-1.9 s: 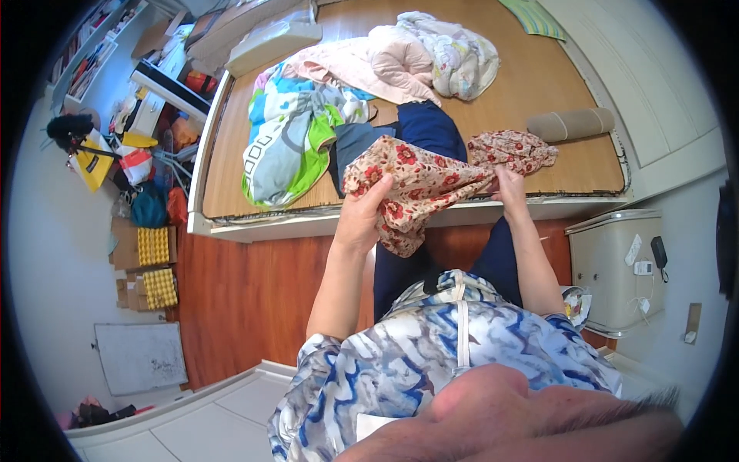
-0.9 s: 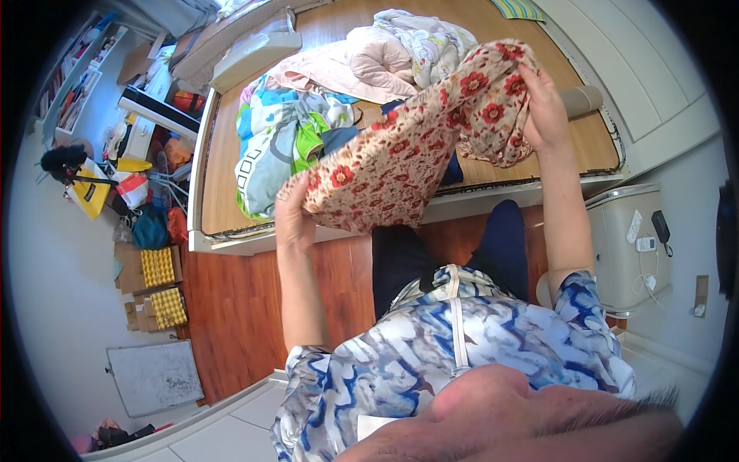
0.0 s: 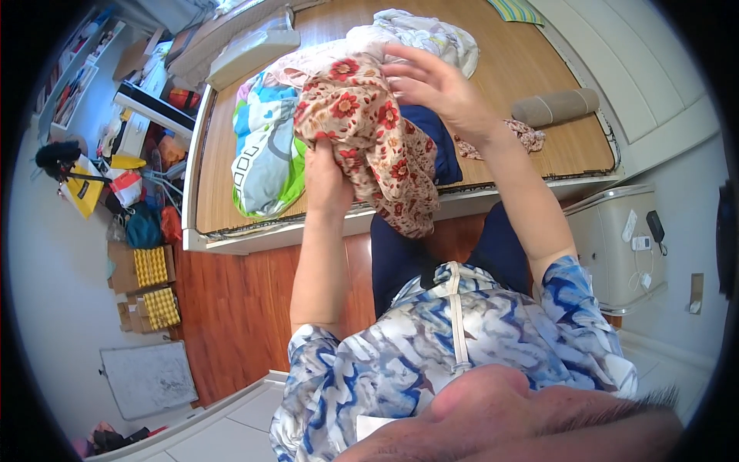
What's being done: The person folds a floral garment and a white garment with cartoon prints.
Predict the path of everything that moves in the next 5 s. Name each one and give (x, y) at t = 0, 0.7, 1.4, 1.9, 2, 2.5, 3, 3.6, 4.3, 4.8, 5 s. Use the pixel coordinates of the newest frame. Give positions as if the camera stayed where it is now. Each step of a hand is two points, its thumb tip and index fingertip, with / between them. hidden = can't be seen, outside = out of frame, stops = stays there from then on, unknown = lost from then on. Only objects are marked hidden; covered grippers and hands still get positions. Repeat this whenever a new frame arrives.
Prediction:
beige garment with red flowers: (369, 139) (383, 159) (389, 162) (397, 160) (405, 162) (430, 173) (437, 204) (436, 210) (445, 187) (419, 152) (405, 158)
left hand: (322, 125)/(332, 109) (295, 127)/(320, 107) (333, 132)/(361, 114) (281, 149)/(297, 128) (284, 153)/(295, 137) (341, 192)/(356, 194) (424, 198)/(425, 191) (423, 183)/(423, 179) (401, 195)/(404, 185) (314, 165)/(316, 145) (301, 161)/(302, 141)
right hand: (398, 84)/(380, 58) (464, 155)/(463, 152) (433, 201)/(439, 196) (490, 124)/(477, 128) (492, 109)/(478, 112) (468, 102)/(453, 107) (431, 149)/(428, 166) (443, 177)/(437, 176) (483, 129)/(468, 122) (494, 108)/(479, 94) (483, 118)/(464, 112)

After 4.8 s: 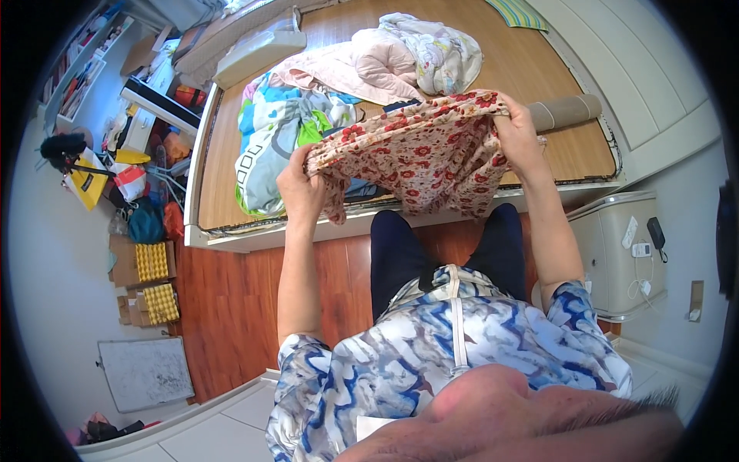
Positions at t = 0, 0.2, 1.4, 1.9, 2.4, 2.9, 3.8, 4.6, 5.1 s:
beige garment with red flowers: (413, 152) (400, 159) (350, 169) (373, 168) (368, 173) (391, 173) (439, 211) (439, 204) (451, 200)
left hand: (312, 165)/(314, 146) (299, 161)/(300, 142) (275, 145)/(305, 108) (272, 157)/(272, 125) (260, 152)/(255, 124) (271, 167)/(274, 148) (436, 197)/(437, 180) (429, 188)/(433, 190) (423, 212)/(424, 207)
right hand: (488, 110)/(473, 96) (477, 120)/(458, 114) (415, 207)/(420, 204) (472, 146)/(475, 158) (474, 172)/(479, 168) (505, 137)/(496, 134) (427, 183)/(430, 179) (466, 162)/(455, 161) (478, 157)/(476, 153)

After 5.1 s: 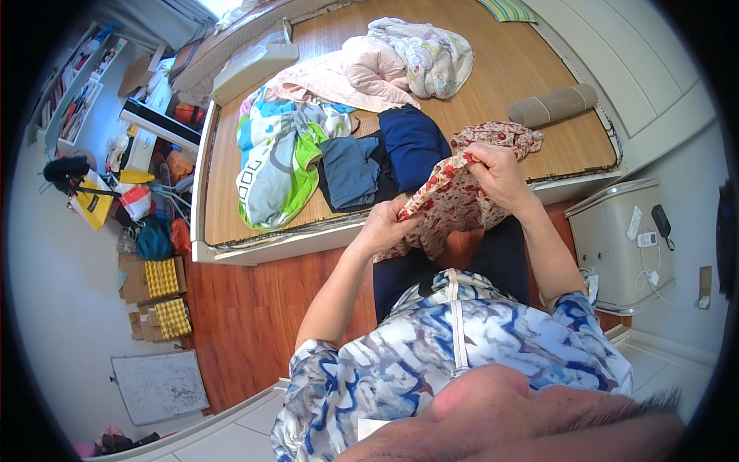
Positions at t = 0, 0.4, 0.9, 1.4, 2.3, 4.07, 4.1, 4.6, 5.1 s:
beige garment with red flowers: (445, 206) (443, 186) (435, 155) (442, 156) (445, 125) (421, 134) (422, 140) (428, 154) (430, 192)
left hand: (419, 218)/(421, 214) (402, 185)/(399, 187) (387, 100)/(388, 98) (394, 120)/(388, 115) (357, 44)/(375, 46) (317, 95)/(328, 99) (319, 98)/(329, 103) (320, 141)/(331, 134) (307, 179)/(317, 167)
right hand: (467, 162)/(465, 157) (481, 136)/(479, 133) (497, 119)/(493, 111) (502, 122)/(493, 116) (521, 124)/(524, 114) (527, 130)/(528, 129) (524, 132)/(525, 131) (542, 129)/(542, 132) (521, 143)/(521, 154)

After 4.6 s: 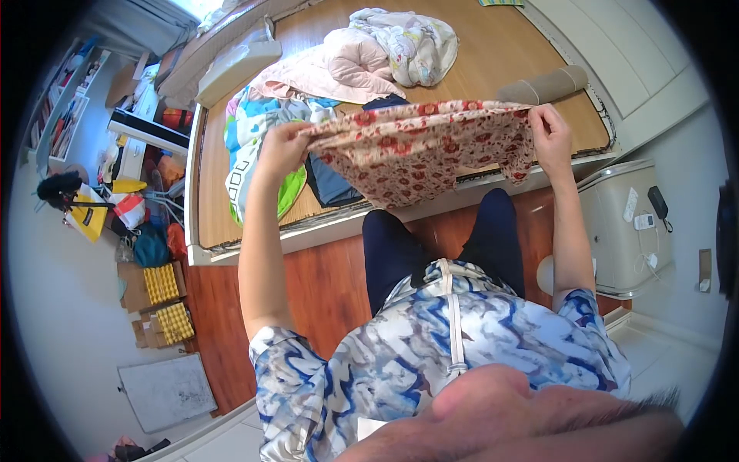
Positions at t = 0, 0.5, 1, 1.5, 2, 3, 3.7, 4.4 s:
beige garment with red flowers: (413, 144) (416, 183) (409, 218) (426, 242) (447, 252) (458, 254) (433, 279) (427, 283)
left hand: (304, 137)/(315, 129) (293, 176)/(302, 163) (289, 213)/(300, 214) (336, 234)/(378, 230) (415, 295)/(427, 261) (444, 300)/(455, 295) (400, 309)/(415, 293) (403, 274)/(402, 284)
right hand: (531, 114)/(531, 117) (508, 128)/(510, 140) (543, 190)/(558, 181) (514, 191)/(527, 189) (518, 235)/(518, 211) (531, 207)/(520, 199) (439, 292)/(407, 279) (451, 288)/(426, 266)

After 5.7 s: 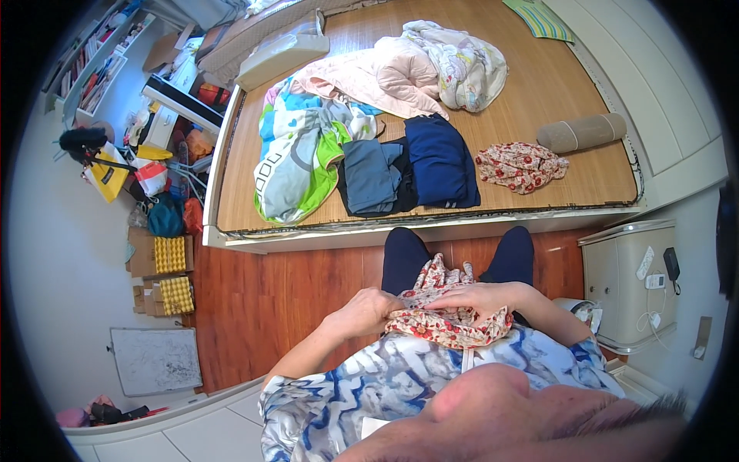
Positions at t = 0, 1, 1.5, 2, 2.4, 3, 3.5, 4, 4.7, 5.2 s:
beige garment with red flowers: (448, 312) (444, 313) (444, 311) (445, 314) (444, 291) (441, 275) (437, 291) (436, 296) (434, 264) (451, 297)
left hand: (397, 321)/(398, 314) (423, 294)/(430, 280) (437, 314)/(434, 255) (428, 320)/(432, 262) (392, 284)/(420, 290) (402, 271)/(417, 265) (411, 315)/(415, 316) (413, 327)/(430, 303) (414, 276)/(415, 258) (433, 287)/(443, 287)
right hand: (467, 330)/(426, 305) (467, 337)/(426, 319) (460, 326)/(445, 310) (457, 323)/(437, 306) (507, 267)/(464, 273) (478, 264)/(467, 244) (474, 302)/(474, 269) (467, 298)/(449, 292) (460, 266)/(457, 250) (485, 288)/(495, 254)

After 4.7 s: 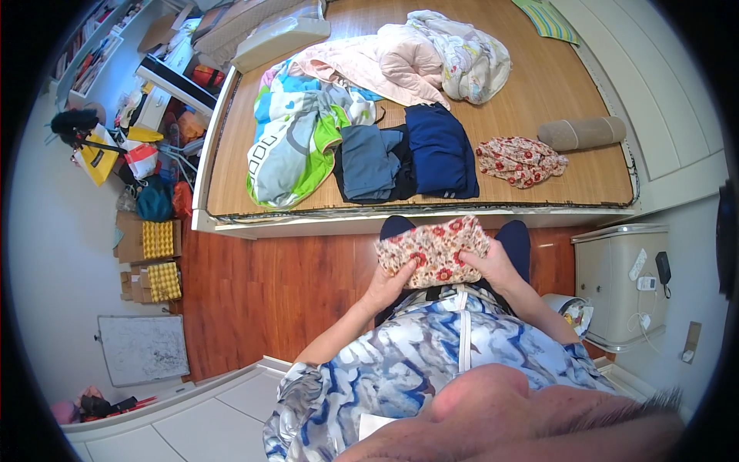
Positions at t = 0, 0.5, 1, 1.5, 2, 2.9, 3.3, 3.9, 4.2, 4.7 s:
beige garment with red flowers: (433, 253) (450, 287) (445, 263) (449, 197) (426, 226) (465, 191) (493, 189) (500, 129) stops
beige garment with red flowers: (521, 161) (521, 161) (521, 161) (521, 161) (521, 161) (521, 161) (521, 161) (528, 165) (531, 175) (509, 200)
left hand: (413, 264)/(414, 246) (433, 276)/(443, 277) (400, 238)/(410, 243) (404, 218)/(405, 208) (411, 220)/(423, 214) (453, 202)/(446, 187) (469, 206)/(456, 197) (484, 201)/(477, 193) (487, 204)/(483, 197) (481, 201)/(481, 191)
right hand: (461, 256)/(458, 240) (485, 279)/(496, 245) (455, 258)/(444, 250) (469, 191)/(451, 186) (449, 213)/(446, 204) (473, 192)/(468, 182) (500, 183)/(498, 177) (515, 189)/(523, 168) (521, 194)/(522, 188) (506, 212)/(495, 200)

